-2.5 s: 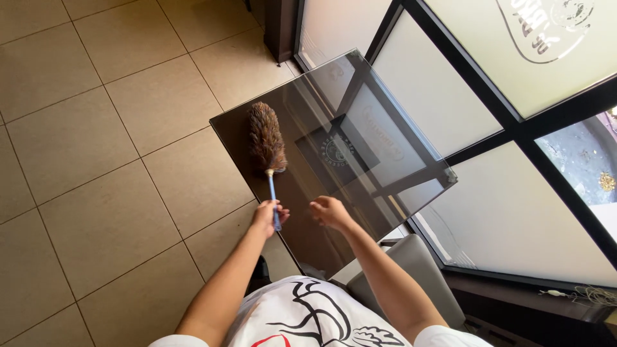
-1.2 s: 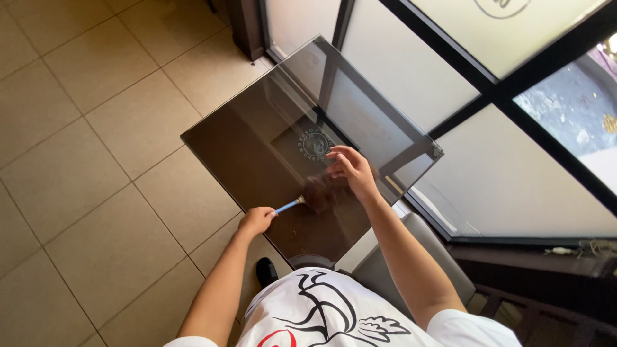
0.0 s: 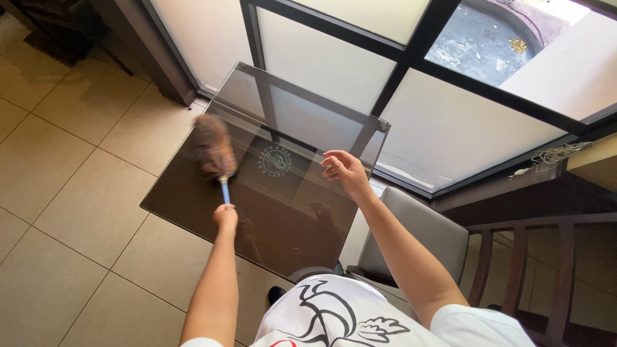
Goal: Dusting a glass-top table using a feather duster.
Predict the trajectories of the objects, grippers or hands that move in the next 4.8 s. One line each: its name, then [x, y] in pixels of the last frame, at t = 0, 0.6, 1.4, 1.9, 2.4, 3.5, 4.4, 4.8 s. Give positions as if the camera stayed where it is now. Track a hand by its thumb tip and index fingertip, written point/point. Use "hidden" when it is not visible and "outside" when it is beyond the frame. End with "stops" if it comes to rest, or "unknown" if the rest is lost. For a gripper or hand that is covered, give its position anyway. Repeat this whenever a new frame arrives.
brown feather duster with blue handle: [219, 161] [220, 157] [214, 162] [329, 172] [233, 154] [332, 154] [325, 161] [254, 119]
left hand: [230, 205]/[233, 205] [231, 200]/[234, 203] [236, 200]/[239, 205] [298, 209]/[297, 212] [239, 196]/[241, 202] [290, 180]/[288, 184] [279, 182]/[277, 186] [250, 165]/[250, 169]
right hand: [332, 158]/[324, 156] [347, 158]/[340, 156] [362, 155]/[354, 154] [349, 159]/[340, 158] [356, 169]/[348, 168] [344, 171]/[339, 168] [339, 166]/[334, 163] [351, 173]/[346, 170]

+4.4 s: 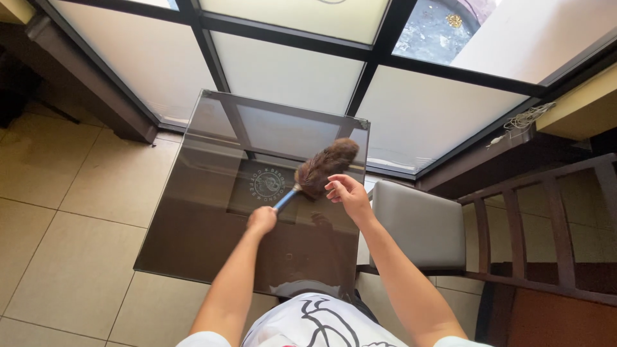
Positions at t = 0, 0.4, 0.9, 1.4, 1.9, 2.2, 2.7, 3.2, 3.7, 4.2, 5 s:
brown feather duster with blue handle: [314, 175] [232, 150] [255, 163] [314, 199] [244, 206] [298, 227] [260, 231] [210, 270] [302, 236] [287, 230] [298, 246]
left hand: [275, 208]/[272, 212] [239, 197]/[240, 201] [239, 212]/[238, 216] [271, 236]/[269, 240] [249, 260]/[252, 264] [267, 278]/[267, 281] [268, 292]/[274, 298] [250, 309]/[254, 313] [282, 296]/[283, 300] [270, 290]/[273, 299] [259, 289]/[257, 293]
right hand: [336, 182]/[330, 180] [349, 185]/[343, 183] [345, 197]/[339, 194] [336, 205]/[330, 203] [324, 210]/[316, 209] [323, 212]/[315, 211] [341, 216]/[332, 216] [346, 218]/[337, 219] [342, 219]/[333, 220] [324, 219]/[316, 220] [298, 220]/[290, 218]

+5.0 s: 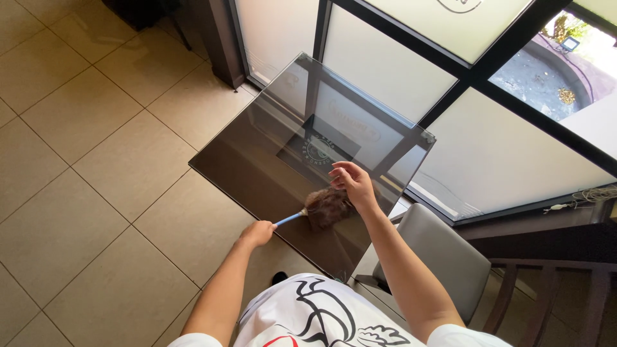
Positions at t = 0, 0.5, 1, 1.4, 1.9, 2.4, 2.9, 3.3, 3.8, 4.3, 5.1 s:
brown feather duster with blue handle: [323, 207] [280, 165] [215, 159] [318, 209] [267, 172] [271, 181] [334, 199] [236, 188] [308, 184] [355, 196] [360, 185]
left hand: [274, 225]/[270, 230] [254, 210]/[253, 215] [219, 204]/[221, 213] [268, 229]/[265, 234] [257, 223]/[257, 229] [256, 232]/[255, 237] [299, 240]/[295, 246] [248, 238]/[249, 247] [275, 230]/[272, 234] [313, 232]/[309, 236] [316, 215]/[311, 217]
right hand: [340, 169]/[334, 166] [337, 170]/[330, 167] [338, 174]/[331, 170] [341, 175]/[334, 173] [365, 179]/[357, 177] [375, 183]/[366, 181] [390, 177]/[384, 151] [403, 179]/[396, 150] [395, 176]/[390, 147] [389, 176]/[383, 154] [389, 177]/[386, 160]

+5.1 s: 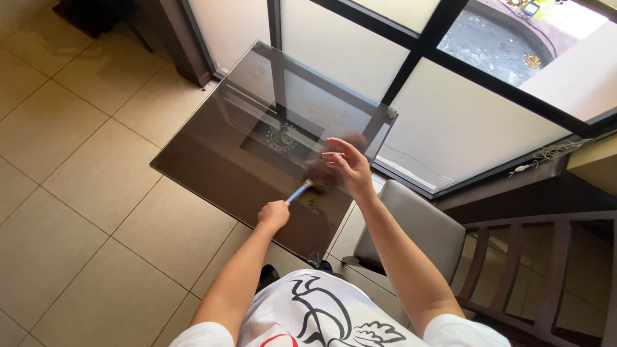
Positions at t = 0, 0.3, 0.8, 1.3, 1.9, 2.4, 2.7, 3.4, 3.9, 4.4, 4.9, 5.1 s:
brown feather duster with blue handle: [325, 169] [269, 150] [328, 175] [210, 121] [279, 134] [343, 133] [296, 111] [309, 132] [282, 141] [229, 166] [299, 190] [217, 180]
left hand: [284, 202]/[280, 205] [235, 190]/[235, 189] [280, 196]/[277, 200] [208, 165]/[207, 173] [245, 169]/[242, 175] [308, 166]/[306, 172] [271, 153]/[268, 158] [278, 171]/[277, 175] [275, 187]/[277, 196] [234, 214]/[235, 222] [263, 228]/[261, 235] [213, 230]/[215, 240]
right hand: [335, 155]/[332, 139] [339, 157]/[338, 141] [326, 145]/[326, 130] [340, 159]/[342, 145] [351, 134]/[348, 122] [365, 114]/[359, 103] [370, 107]/[364, 100] [358, 107]/[351, 100] [349, 110]/[341, 103] [344, 130]/[337, 123] [325, 171]/[318, 162] [338, 180]/[331, 171]

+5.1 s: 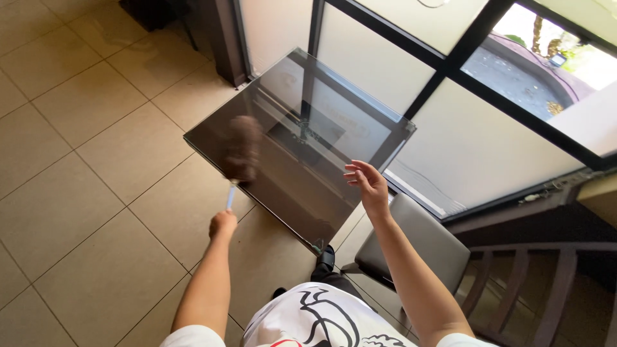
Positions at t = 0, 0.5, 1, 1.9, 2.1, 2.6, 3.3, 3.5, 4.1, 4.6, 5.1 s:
brown feather duster with blue handle: [241, 162] [308, 182] [276, 166] [328, 162] [306, 156] [296, 153] [246, 149] [324, 182] [255, 159] [237, 160] [320, 191]
left hand: [229, 208]/[229, 219] [267, 212]/[263, 218] [260, 209]/[258, 216] [300, 200]/[298, 208] [279, 198]/[278, 205] [285, 199]/[285, 207] [244, 195]/[244, 205] [282, 205]/[278, 211] [238, 203]/[236, 211] [215, 205]/[214, 212] [278, 217]/[274, 222]
right hand: [357, 171]/[352, 162] [355, 180]/[350, 171] [351, 165]/[345, 157] [357, 124]/[350, 117] [352, 121]/[344, 116] [348, 128]/[340, 122] [352, 147]/[347, 139] [344, 153]/[340, 144] [329, 165]/[325, 156] [334, 163]/[330, 153] [343, 150]/[338, 143]

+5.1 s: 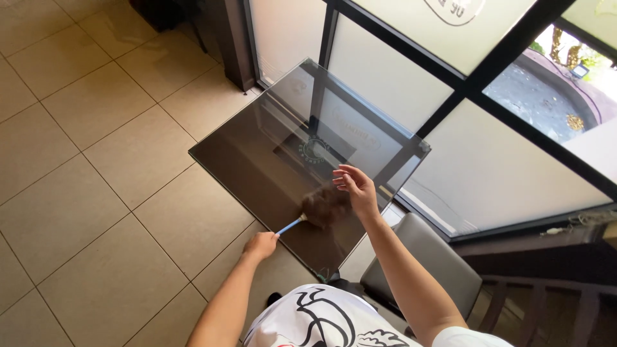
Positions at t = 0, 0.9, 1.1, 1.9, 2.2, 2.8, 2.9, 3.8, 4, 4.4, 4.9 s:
brown feather duster with blue handle: [321, 207] [292, 199] [220, 195] [281, 187] [313, 218] [311, 225] [303, 217] [249, 178] [232, 173] [308, 176] [307, 168]
left hand: [277, 235]/[273, 239] [266, 250]/[267, 258] [239, 242]/[243, 252] [258, 234]/[257, 243] [266, 245]/[263, 250] [261, 246]/[258, 248] [255, 246]/[251, 249] [234, 227]/[234, 237] [242, 220]/[243, 230] [273, 215]/[270, 224] [294, 215]/[293, 223]
right hand: [345, 173]/[340, 165] [334, 141]/[326, 137] [335, 144]/[327, 140] [345, 171]/[338, 163] [349, 185]/[344, 176] [352, 206]/[348, 196] [349, 206]/[345, 197] [360, 185]/[354, 177] [361, 174]/[354, 167] [359, 146]/[351, 140] [353, 140]/[346, 136]

